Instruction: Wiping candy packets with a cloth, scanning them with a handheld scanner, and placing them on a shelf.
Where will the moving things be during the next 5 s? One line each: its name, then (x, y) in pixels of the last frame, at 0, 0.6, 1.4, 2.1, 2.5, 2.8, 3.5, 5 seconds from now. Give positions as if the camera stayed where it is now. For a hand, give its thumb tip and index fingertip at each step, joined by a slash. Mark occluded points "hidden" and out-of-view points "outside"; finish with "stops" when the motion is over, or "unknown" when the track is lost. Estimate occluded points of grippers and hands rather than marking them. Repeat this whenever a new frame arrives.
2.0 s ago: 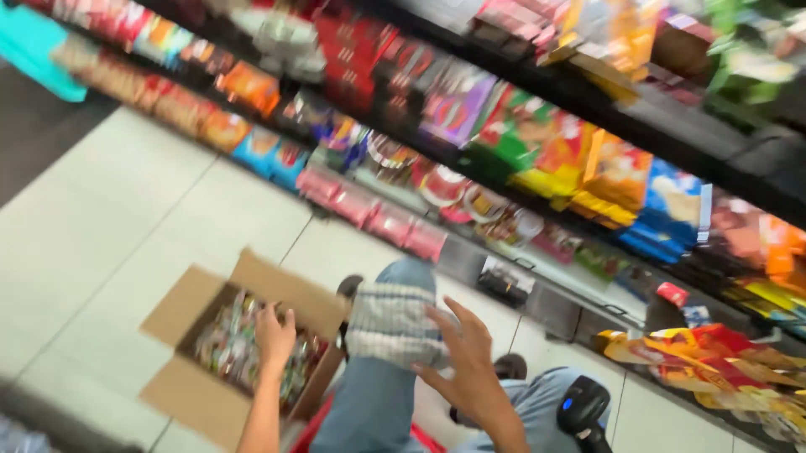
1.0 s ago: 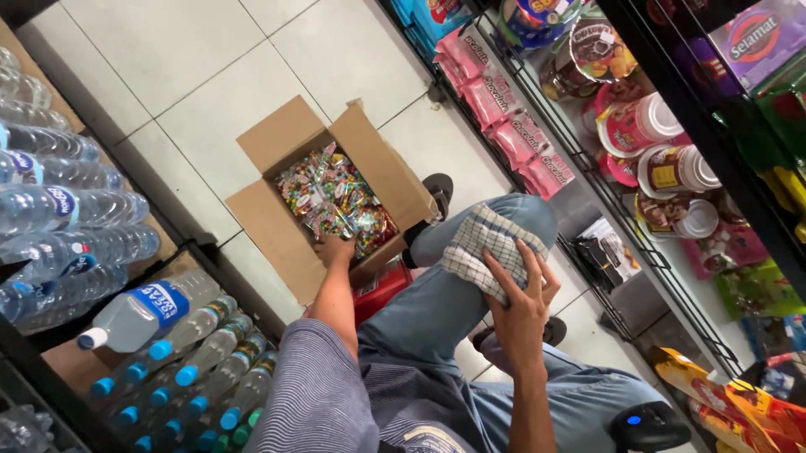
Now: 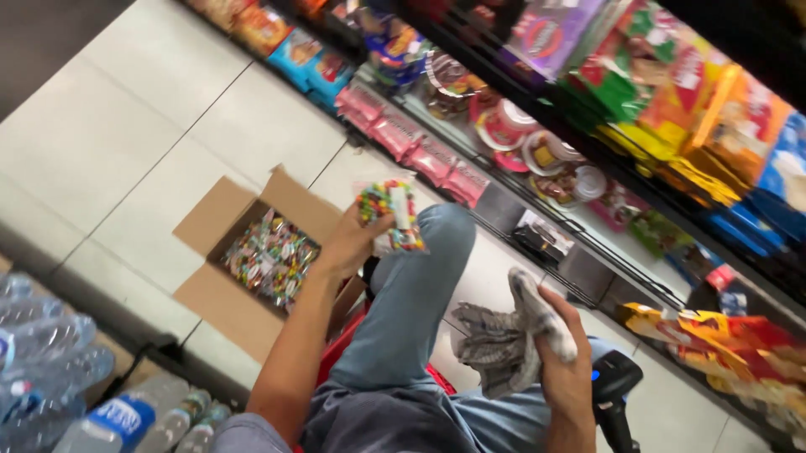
checkered cloth: (510, 337) (580, 292) (550, 313) (547, 311) (545, 323) (550, 327) (578, 327) (598, 294)
clear packet of colorful candy: (390, 215) (525, 261) (573, 266) (559, 273) (545, 254) (534, 243) (535, 254) (524, 310)
left hand: (382, 215)/(385, 199) (518, 263)/(545, 253) (521, 242)/(573, 242) (518, 252)/(556, 248) (517, 226)/(558, 224) (500, 211)/(546, 216) (502, 222)/(548, 224) (524, 246)/(565, 250)
right hand: (535, 334)/(548, 291) (556, 317)/(585, 257) (542, 333)/(561, 275) (535, 326)/(545, 269) (524, 351)/(534, 291) (525, 356)/(533, 298) (545, 342)/(568, 290) (526, 321)/(559, 276)

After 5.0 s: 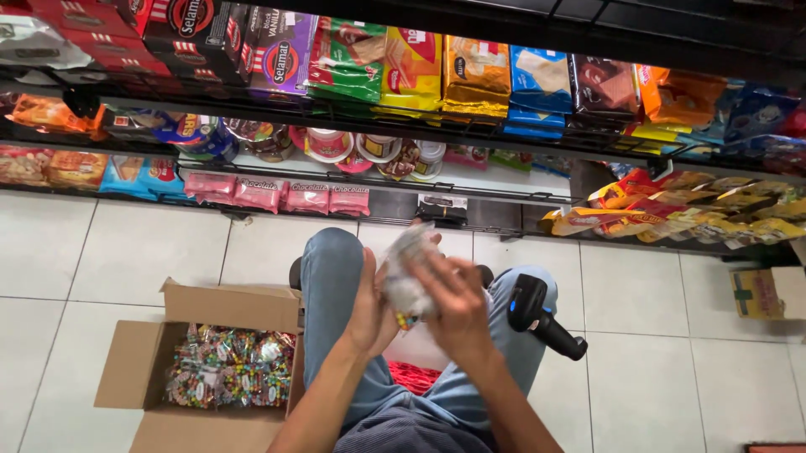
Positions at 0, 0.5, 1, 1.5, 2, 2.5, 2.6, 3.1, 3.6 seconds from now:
checkered cloth: (409, 271) (414, 260) (399, 318) (407, 284) (347, 312) stops
black handheld barcode scanner: (538, 316) (538, 316) (538, 316) (538, 316) (538, 316) (531, 307) (521, 304) (482, 312) (480, 312)
clear packet of colorful candy: (405, 302) (413, 302) (407, 256) (372, 264) (270, 226) (358, 238) (369, 227) (404, 235) (404, 236)
left hand: (369, 252)/(413, 230) (378, 253)/(422, 244) (348, 242)/(400, 222) (325, 248)/(370, 215) (228, 227)/(261, 182) (320, 229)/(348, 214) (342, 228)/(362, 219) (400, 241)/(389, 220) (402, 240)/(393, 222)
right hand: (414, 309)/(406, 261) (427, 293)/(412, 248) (411, 317)/(382, 289) (421, 291)/(405, 240) (340, 341)/(318, 290) (518, 343)/(552, 284) (511, 334)/(535, 296) (468, 335)/(470, 337) (465, 335)/(469, 326)

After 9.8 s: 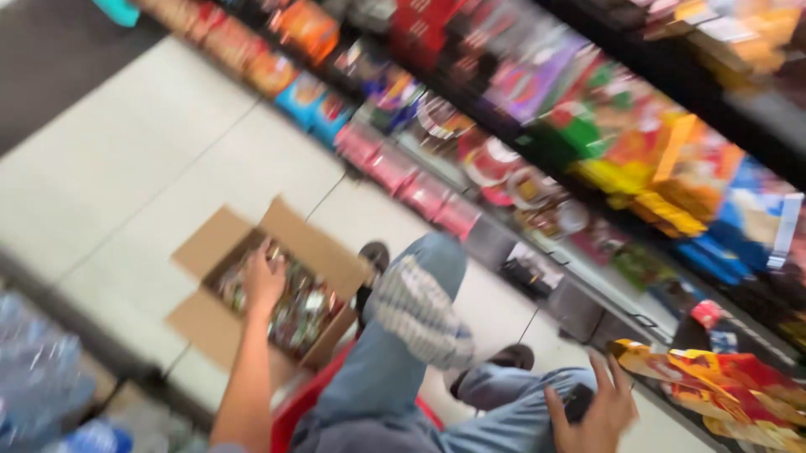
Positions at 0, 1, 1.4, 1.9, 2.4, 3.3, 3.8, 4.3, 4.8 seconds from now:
checkered cloth: (419, 315) (398, 310) (403, 310) (444, 344) (482, 289) (503, 334) (505, 328) (504, 320) (499, 283)
black handheld barcode scanner: (578, 405) (565, 426) stops
clear packet of colorful candy: hidden (282, 313) (301, 305) (345, 260) (517, 266) (522, 267) (527, 260) (528, 253) (536, 264)
left hand: (281, 258)/(264, 245) (302, 306)/(256, 318) (301, 295)/(293, 299) (324, 266)/(360, 253) (455, 263)/(491, 273) (476, 264)/(517, 284) (481, 258)/(520, 277) stops
right hand: (540, 389)/(592, 355) (380, 331)/(376, 288) (410, 328)/(386, 290) (452, 342)/(440, 298) (492, 322)/(500, 269) outside/(720, 429) unknown

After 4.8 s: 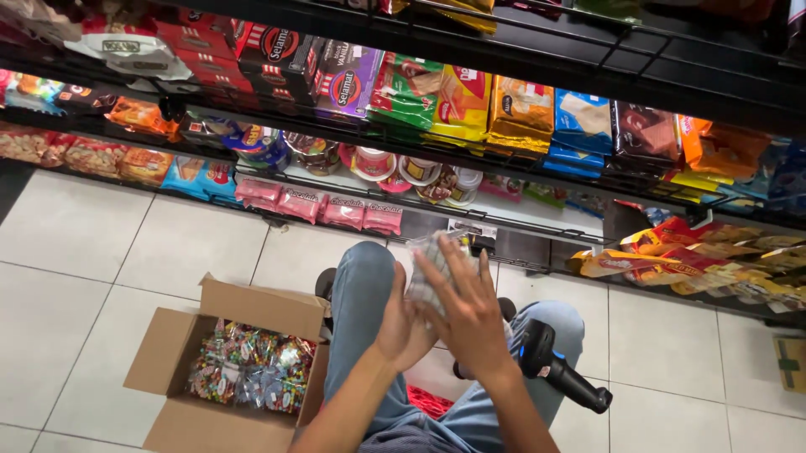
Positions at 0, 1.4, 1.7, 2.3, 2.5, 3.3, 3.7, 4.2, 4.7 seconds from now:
checkered cloth: (432, 274) (438, 303) (430, 310) (411, 307) (410, 321) (419, 321) (440, 302) (435, 289) (461, 322)
clear packet of colorful candy: (451, 244) (419, 245) (418, 245) (412, 240) (421, 245) (431, 247) (428, 282) (441, 250) (431, 269)
left hand: (395, 265)/(448, 261) (367, 247)/(428, 234) (373, 250)/(422, 233) (359, 250)/(411, 229) (376, 262)/(431, 255) (391, 270)/(431, 252) (415, 275)/(445, 263) (402, 269)/(439, 254) (419, 261)/(424, 253)
right hand: (418, 305)/(419, 256) (413, 326)/(406, 284) (431, 311)/(430, 264) (410, 308)/(406, 264) (414, 310)/(407, 266) (419, 304)/(419, 264) (436, 280)/(438, 244) (413, 301)/(414, 264) (494, 305)/(489, 272)

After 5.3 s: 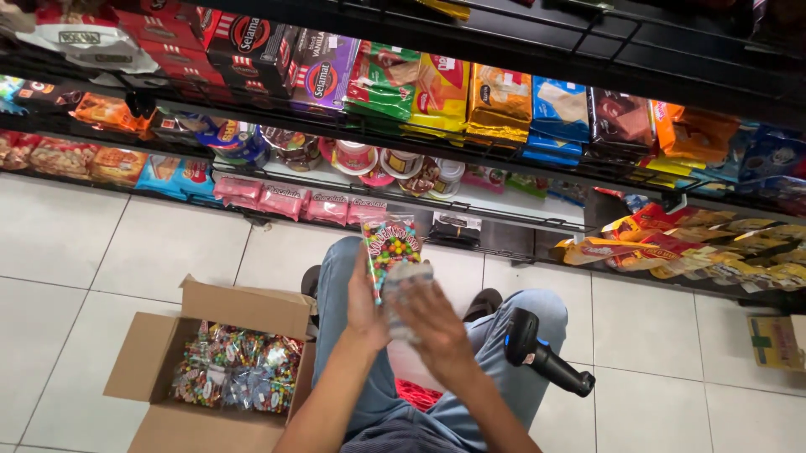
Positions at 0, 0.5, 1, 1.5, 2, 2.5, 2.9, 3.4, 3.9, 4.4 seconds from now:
checkered cloth: (405, 299) (428, 264) (390, 274) (373, 312) (361, 320) stops
black handheld barcode scanner: (539, 351) (539, 351) (539, 351) (539, 351) (520, 337) (496, 321) (489, 314) (490, 317) (514, 315) (541, 336)
clear packet of colorful candy: (392, 252) (396, 298) (380, 251) (241, 257) (352, 239) (408, 232) (407, 238) (408, 237) (404, 243) (408, 256)
left hand: (362, 243)/(410, 232) (384, 270)/(413, 257) (353, 260)/(388, 242) (200, 268)/(223, 228) (341, 238)/(338, 223) (396, 240)/(375, 214) (397, 249)/(376, 221) (395, 248)/(374, 220) (386, 246)/(371, 217) (380, 231)/(425, 231)
right hand: (408, 335)/(395, 297) (393, 282)/(386, 240) (373, 300)/(372, 257) (326, 355)/(320, 308) (512, 369)/(542, 302) (485, 349)/(484, 349) (474, 339)/(470, 338) (476, 344)/(475, 350) (501, 339)/(513, 323) (532, 364)/(553, 315)

